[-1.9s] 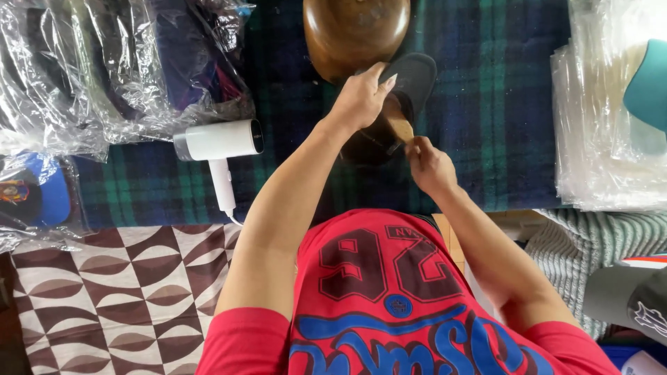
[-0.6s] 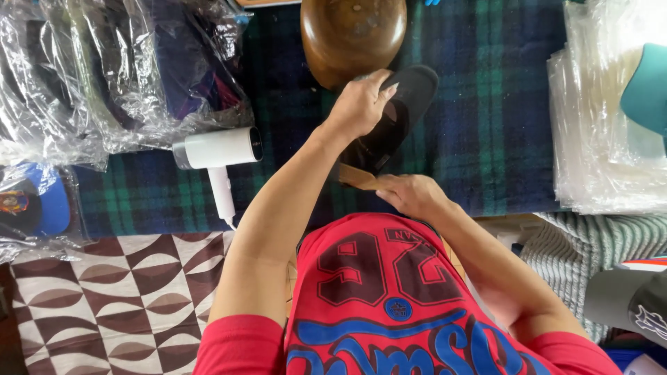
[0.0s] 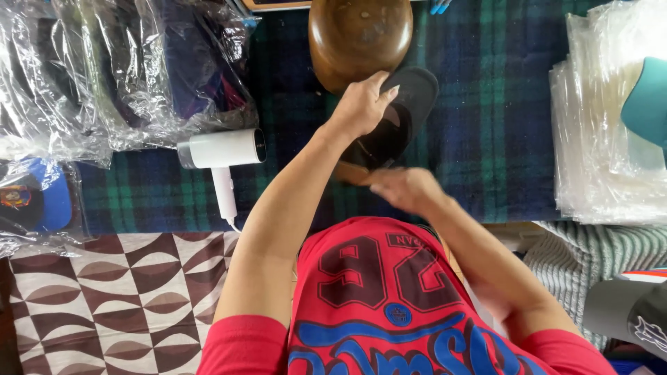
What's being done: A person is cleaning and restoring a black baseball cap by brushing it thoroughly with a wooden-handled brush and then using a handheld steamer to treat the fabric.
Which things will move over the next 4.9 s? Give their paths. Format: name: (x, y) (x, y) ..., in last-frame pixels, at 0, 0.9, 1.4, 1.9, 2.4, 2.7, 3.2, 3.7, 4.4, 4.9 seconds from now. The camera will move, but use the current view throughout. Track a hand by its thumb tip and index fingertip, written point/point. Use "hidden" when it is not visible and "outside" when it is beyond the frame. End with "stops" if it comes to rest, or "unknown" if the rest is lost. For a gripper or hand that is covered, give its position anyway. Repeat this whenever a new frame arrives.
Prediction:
black baseball cap: (396, 120) (401, 117) (409, 118) (404, 118) (403, 120) (404, 123) (382, 110) (359, 136) (372, 136) (370, 131)
wooden-handled brush: (362, 176) (367, 167) (379, 176) (396, 132) (363, 174) (367, 180) (422, 143) (402, 124) (414, 127) (381, 150)
left hand: (396, 89)/(394, 78) (394, 91)/(388, 79) (401, 100)/(397, 89) (398, 96)/(392, 83) (399, 92)/(393, 79) (399, 93)/(397, 86) (334, 116)/(327, 114) (333, 158)/(313, 145) (337, 174)/(332, 165) (337, 172)/(331, 159)
right hand: (374, 187)/(364, 181) (377, 180)/(380, 177) (393, 195)/(393, 188) (402, 150)/(405, 142) (379, 185)/(368, 179) (382, 192)/(379, 188) (431, 167)/(435, 158) (411, 146)/(418, 131) (419, 153)/(425, 152) (394, 168)/(402, 170)

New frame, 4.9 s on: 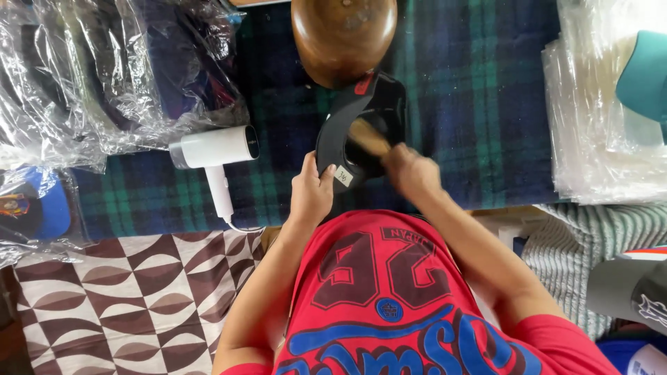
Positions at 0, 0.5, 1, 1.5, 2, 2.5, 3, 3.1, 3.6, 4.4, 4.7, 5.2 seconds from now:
black baseball cap: (361, 123) (367, 122) (369, 117) (364, 124) (363, 122) (361, 132) (376, 126) (374, 123) (378, 129) (372, 133) (377, 133) (383, 126)
wooden-handled brush: (375, 143) (389, 137) (368, 149) (410, 117) (366, 152) (415, 102) (393, 108) (406, 110) (363, 158) (393, 141) (396, 148) (370, 143)
left hand: (330, 167)/(324, 154) (338, 165)/(331, 153) (327, 162)/(321, 158) (326, 166)/(321, 162) (336, 165)/(332, 156) (341, 182)/(330, 170) (348, 158)/(341, 144) (350, 160)/(346, 149) (355, 169)/(350, 161) (349, 163)/(332, 158) (349, 164)/(335, 158) (350, 160)/(343, 154)
right hand: (390, 159)/(397, 161) (399, 158)/(409, 159) (376, 166)/(384, 166) (416, 138)/(426, 141) (374, 168)/(382, 167) (419, 121)/(432, 113) (406, 128)/(412, 117) (419, 133)/(423, 118) (376, 174)/(374, 162) (405, 151)/(410, 147) (410, 156)/(410, 150) (381, 160)/(383, 147)

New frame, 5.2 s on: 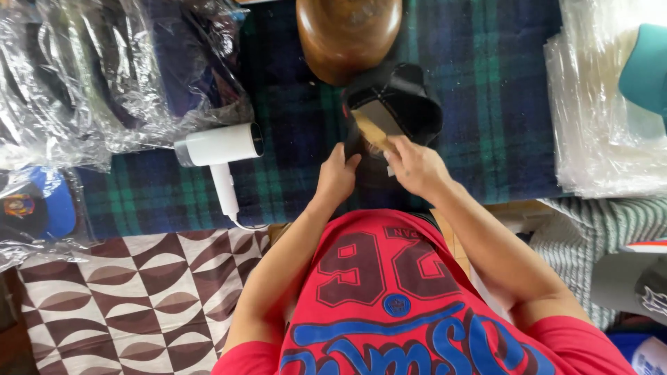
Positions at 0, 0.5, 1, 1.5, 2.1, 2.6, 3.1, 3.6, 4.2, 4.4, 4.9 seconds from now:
black baseball cap: (390, 120) (382, 130) (377, 121) (373, 120) (376, 118) (379, 117) (375, 117) (381, 119) (388, 103) (391, 106) (394, 106)
wooden-handled brush: (376, 136) (412, 114) (410, 109) (405, 112) (401, 121) (408, 129) (409, 142) (419, 115) (425, 126) (386, 162) (367, 146)
left hand: (357, 154)/(350, 148) (344, 149)/(331, 136) (347, 151)/(313, 124) (338, 150)/(332, 146) (346, 152)/(338, 146) (342, 139)/(334, 138) (337, 140)/(328, 139) (340, 134)/(334, 122) (359, 114)/(348, 107) (379, 87)/(364, 83) (387, 82)/(382, 74)
right hand: (387, 154)/(390, 141) (423, 135)/(428, 136) (416, 128)/(425, 126) (414, 133)/(426, 133) (404, 149)/(418, 148) (415, 154)/(423, 155) (424, 163)/(429, 164) (418, 137)/(429, 140) (433, 152)/(439, 147) (405, 179)/(408, 166) (379, 160)/(385, 162)

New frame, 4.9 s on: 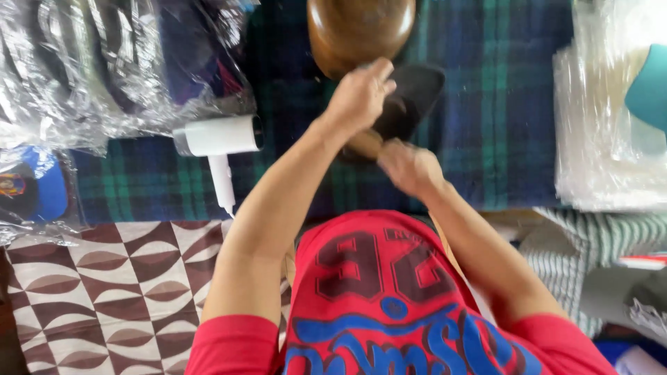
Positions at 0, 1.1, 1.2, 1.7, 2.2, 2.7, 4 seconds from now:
black baseball cap: (400, 107) (403, 126) (399, 144) (397, 140) (381, 135) (400, 132) (387, 145)
wooden-handled brush: (370, 146) (370, 163) (382, 126) (380, 121) (394, 99) (355, 146) (400, 110)
left hand: (395, 83)/(390, 74) (348, 148)/(353, 143) (358, 160)/(357, 147) (358, 164)/(356, 153) (351, 162)/(349, 152) (356, 165)/(354, 156) (362, 131)/(351, 97)
right hand: (381, 161)/(387, 164) (387, 178)/(396, 168) (397, 146)/(407, 144) (388, 144)/(406, 145) (404, 121)/(417, 130) (370, 165)/(385, 161) (406, 133)/(418, 122)

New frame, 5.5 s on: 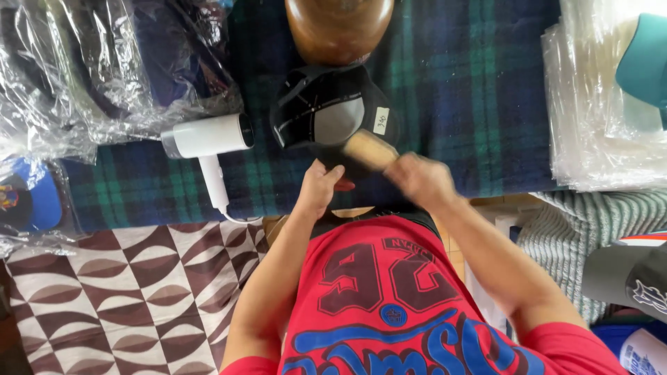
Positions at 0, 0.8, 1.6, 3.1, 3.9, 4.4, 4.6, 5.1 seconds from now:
black baseball cap: (338, 119) (338, 119) (347, 118) (370, 118) (365, 117) (372, 109) (369, 115) (370, 108)
wooden-handled brush: (376, 154) (431, 126) (412, 141) (353, 135) (395, 110) (364, 139) (404, 105) (364, 145)
left hand: (341, 169)/(339, 154) (345, 171)/(344, 156) (342, 168)/(341, 159) (334, 164)/(330, 158) (331, 161)/(324, 148) (337, 153)/(335, 153) (326, 153)/(324, 151) (335, 149)/(330, 143)
right hand: (390, 168)/(404, 172) (434, 147)/(447, 154) (415, 165)/(431, 172) (365, 151)/(366, 145) (404, 130)/(407, 124) (370, 159)/(373, 152) (408, 132)/(421, 132) (367, 161)/(376, 159)

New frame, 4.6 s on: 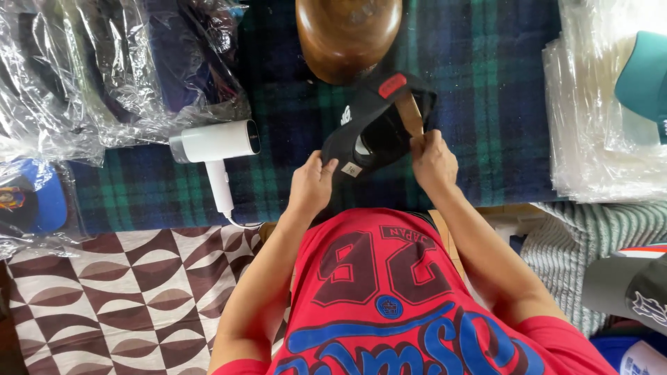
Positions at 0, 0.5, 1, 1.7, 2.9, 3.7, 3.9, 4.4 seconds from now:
black baseball cap: (377, 125) (378, 119) (377, 127) (367, 130) (390, 121) (374, 126) (372, 152) (348, 132)
wooden-handled brush: (411, 117) (369, 153) (418, 126) (412, 136) (400, 119) (419, 117) (378, 100) (441, 131)
left hand: (334, 161)/(332, 159) (343, 158)/(338, 152) (333, 154)/(328, 153) (324, 148)/(317, 148) (389, 90)/(382, 77) (349, 143)/(342, 128) (353, 164)/(346, 150) (317, 168)/(317, 155)
right hand: (414, 142)/(426, 143) (372, 170)/(382, 167) (429, 148)/(435, 150) (426, 157)/(430, 157) (412, 137)/(420, 135) (427, 148)/(436, 143) (390, 123)/(397, 131) (432, 145)/(448, 136)

